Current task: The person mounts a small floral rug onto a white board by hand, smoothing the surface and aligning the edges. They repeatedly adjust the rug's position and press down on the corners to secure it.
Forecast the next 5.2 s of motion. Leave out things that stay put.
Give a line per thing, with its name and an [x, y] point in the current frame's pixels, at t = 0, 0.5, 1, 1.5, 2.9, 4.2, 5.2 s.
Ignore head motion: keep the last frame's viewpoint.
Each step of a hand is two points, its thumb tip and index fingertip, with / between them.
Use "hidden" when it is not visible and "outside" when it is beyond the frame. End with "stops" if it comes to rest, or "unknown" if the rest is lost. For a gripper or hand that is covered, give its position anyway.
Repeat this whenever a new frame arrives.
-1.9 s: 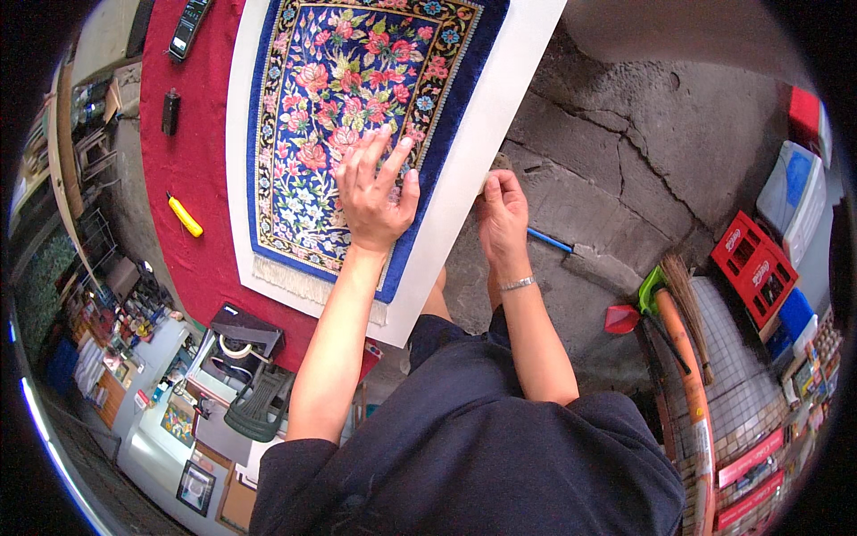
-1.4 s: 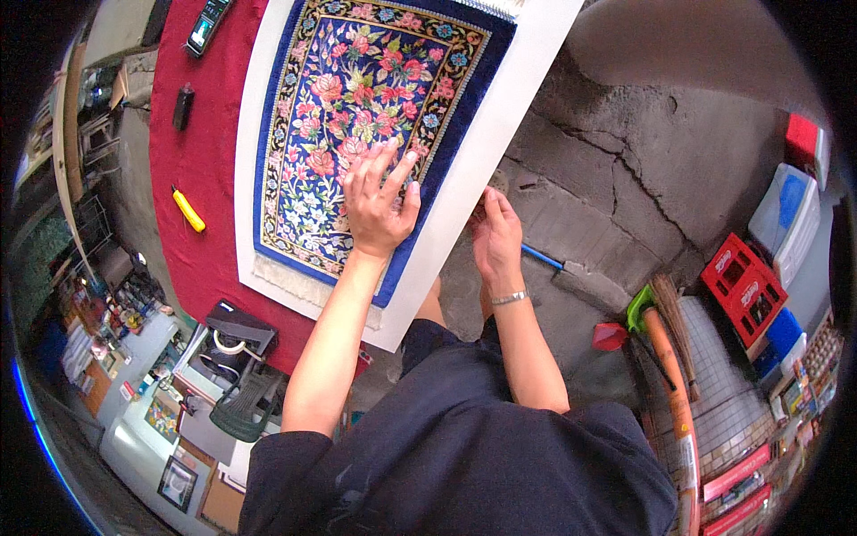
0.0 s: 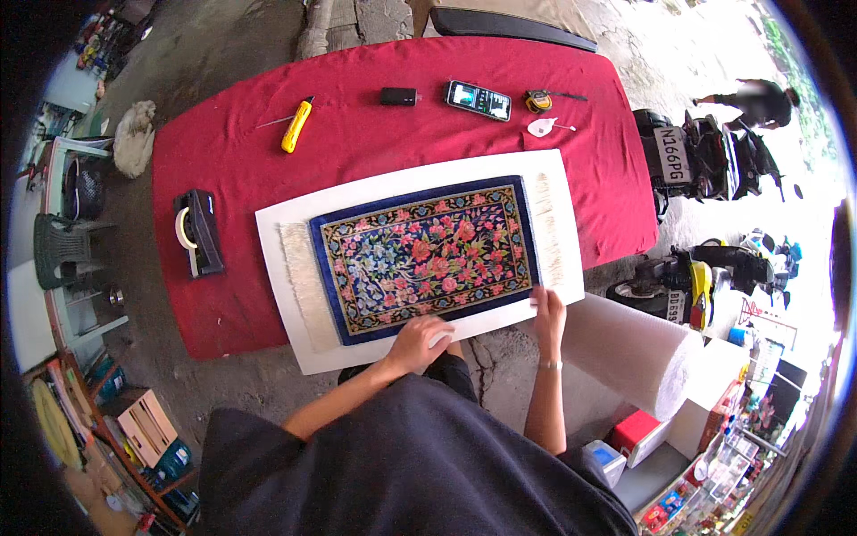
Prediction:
white board with floral rug: [426, 259] [423, 251] [417, 246] [390, 206] [440, 251] [444, 257] [452, 249]
left hand: [450, 340]/[453, 331] [438, 340]/[442, 339] [441, 331]/[442, 330] [353, 321]/[349, 312] [428, 163]/[418, 158] [321, 373]/[306, 368] [341, 447]/[340, 449]
right hand: [541, 288]/[533, 296] [427, 157]/[427, 157] [414, 160]/[420, 156] [464, 109]/[464, 111] [441, 338]/[439, 329] [583, 304]/[590, 302] [215, 243]/[222, 243]

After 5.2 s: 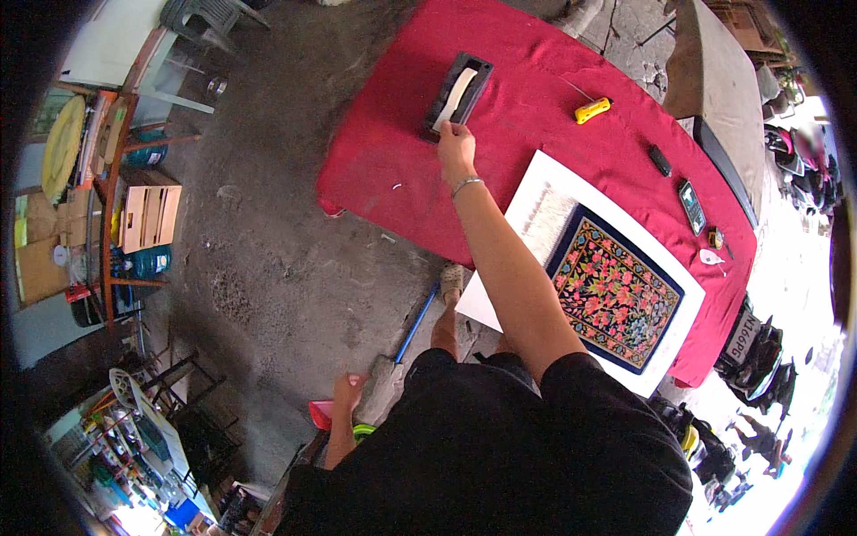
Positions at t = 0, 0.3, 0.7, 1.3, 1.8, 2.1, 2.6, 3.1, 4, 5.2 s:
small piece of masking tape: hidden [438, 130] [461, 218] [568, 372] [564, 360] stops
left hand: [368, 378]/[360, 379] [381, 398]/[380, 403] [384, 332]/[381, 330] [600, 332]/[612, 329] [607, 327]/[622, 324] stops
right hand: [441, 122]/[442, 126] [436, 128]/[437, 130] [462, 221]/[463, 223] [570, 376]/[568, 371] [564, 363]/[561, 358] stops

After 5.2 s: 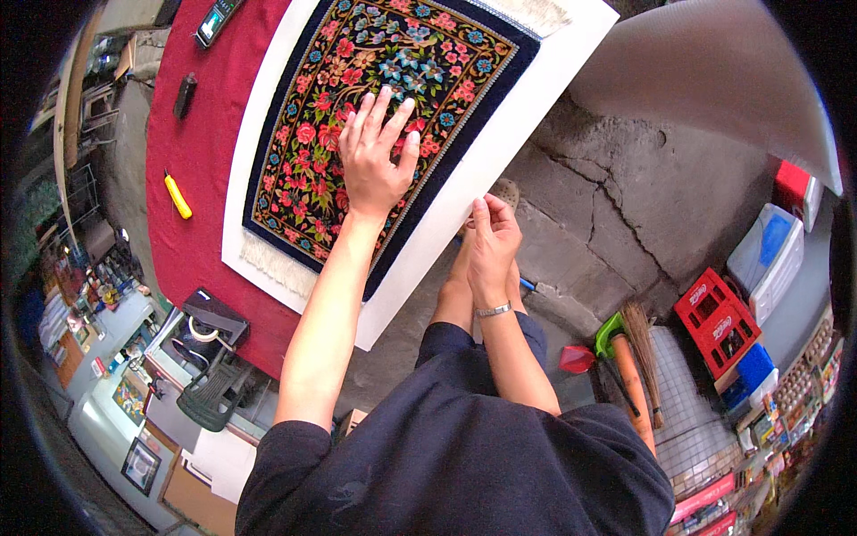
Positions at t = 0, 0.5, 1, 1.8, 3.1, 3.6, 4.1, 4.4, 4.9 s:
white board with floral rug: [375, 123] [376, 116] [358, 148] [361, 143] [361, 143] [361, 143] [375, 172] stops
small piece of masking tape: hidden hidden hidden [245, 309] [403, 203] [569, 98] [587, 47] [595, 20] outside
left hand: [415, 133]/[412, 100] [422, 130]/[418, 98] [378, 294]/[368, 281] [291, 335]/[287, 338] [278, 357]/[277, 359] [286, 295]/[288, 294] [290, 322]/[295, 319] [297, 326]/[303, 319] [264, 304]/[281, 302]
right hand: [483, 200]/[476, 196] [486, 193]/[475, 212] [465, 222]/[477, 237] [239, 312]/[247, 303] [405, 223]/[417, 208] [561, 101]/[568, 87] [553, 25]/outside outside outside

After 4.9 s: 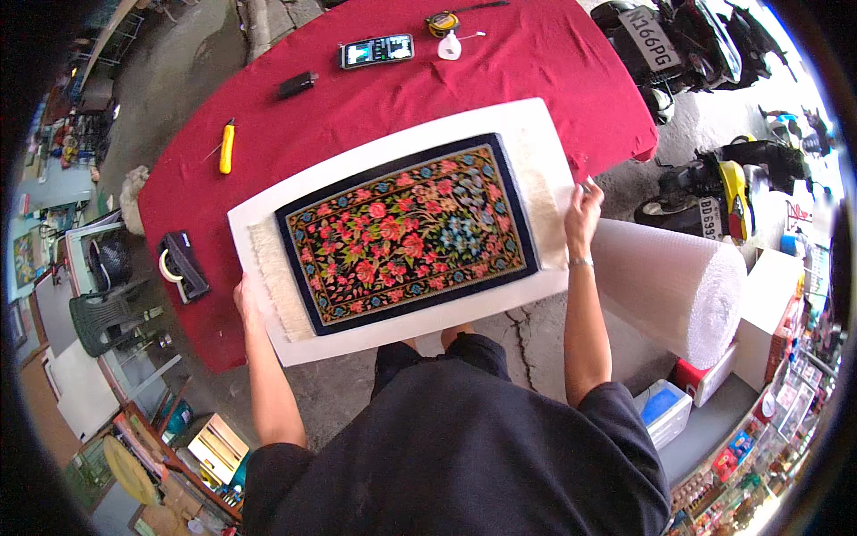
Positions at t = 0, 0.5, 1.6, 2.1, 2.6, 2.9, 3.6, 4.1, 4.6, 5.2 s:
white board with floral rug: [404, 232] [400, 237] [440, 221] [440, 221] [440, 221] [439, 221] [439, 222] [440, 221] [439, 221] [429, 227]
small piece of masking tape: [587, 186] [571, 248] [556, 246] [556, 242] [555, 240] [554, 241] [554, 242] [553, 239] [553, 240] hidden
left hand: [245, 268]/[258, 276] [256, 219]/[257, 232] [469, 208]/[461, 183] [470, 208]/[462, 183] unknown
right hand: [579, 188]/[590, 184] [566, 253]/[572, 250] [560, 245]/[555, 245] [558, 241]/[555, 243] [557, 240]/[554, 243] [554, 240]/[554, 243] [554, 244]/[554, 245] [553, 238]/[549, 245] [552, 241]/[547, 242] [552, 237]/[550, 249]

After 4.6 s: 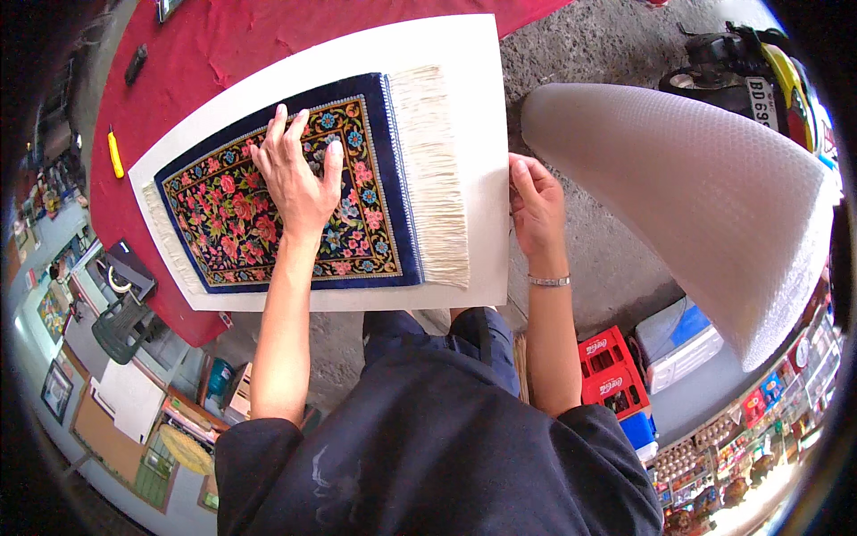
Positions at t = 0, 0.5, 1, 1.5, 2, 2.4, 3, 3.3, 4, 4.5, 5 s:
white board with floral rug: [279, 192] [275, 199] [281, 205] [295, 184] [283, 187] [280, 186] [172, 151] [124, 156] [260, 183] [259, 175] [236, 192]
left hand: [336, 142]/[305, 110] [341, 139]/[309, 109] [348, 133]/[314, 104] [297, 292]/[311, 282] [313, 280]/[329, 264] [318, 281]/[328, 266] [169, 258]/[183, 237] [73, 211]/[94, 192] [184, 84]/[184, 98] [195, 89]/[195, 97] [233, 191]/[203, 169]
right hand: [509, 163]/[501, 162] [508, 155]/[509, 173] [517, 174]/[506, 189] [519, 168]/[514, 180] [255, 87]/[259, 60] [226, 100]/[253, 62] [152, 7]/outside [164, 44]/[183, 43] [340, 273]/[344, 259] [365, 233]/[351, 219] [315, 252]/[338, 265]

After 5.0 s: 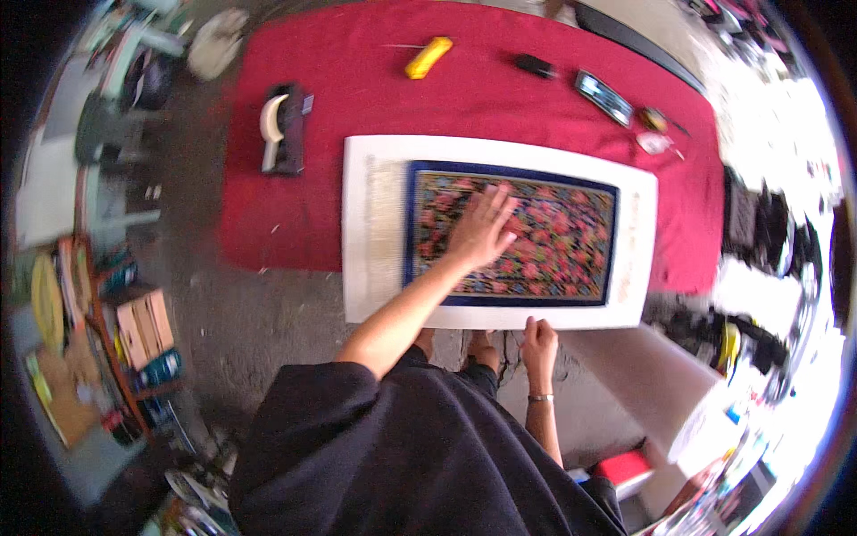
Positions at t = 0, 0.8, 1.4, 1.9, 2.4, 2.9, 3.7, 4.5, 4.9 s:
white board with floral rug: [509, 233] [513, 220] [503, 229] [535, 235] [572, 233] [576, 231] [576, 229] [563, 239] [562, 237]
small piece of masking tape: hidden [289, 155] [432, 191] [657, 294] [643, 254] [645, 252] [641, 251] [639, 240] [641, 243]
left hand: [513, 233]/[511, 197] [524, 223]/[523, 198] [506, 221]/[508, 198] [542, 224]/[544, 207] [592, 233]/[594, 213] [592, 232]/[594, 212] [593, 229]/[596, 212] [585, 217]/[583, 200] [571, 244]/[564, 234]
right hand: [525, 314]/[523, 329] [287, 157]/[291, 156] [442, 203]/[445, 195] [659, 294]/[659, 290] [648, 252]/[644, 256] [648, 251]/[643, 256] [644, 251]/[646, 256] [636, 239]/[643, 246] [634, 260]/[640, 261]

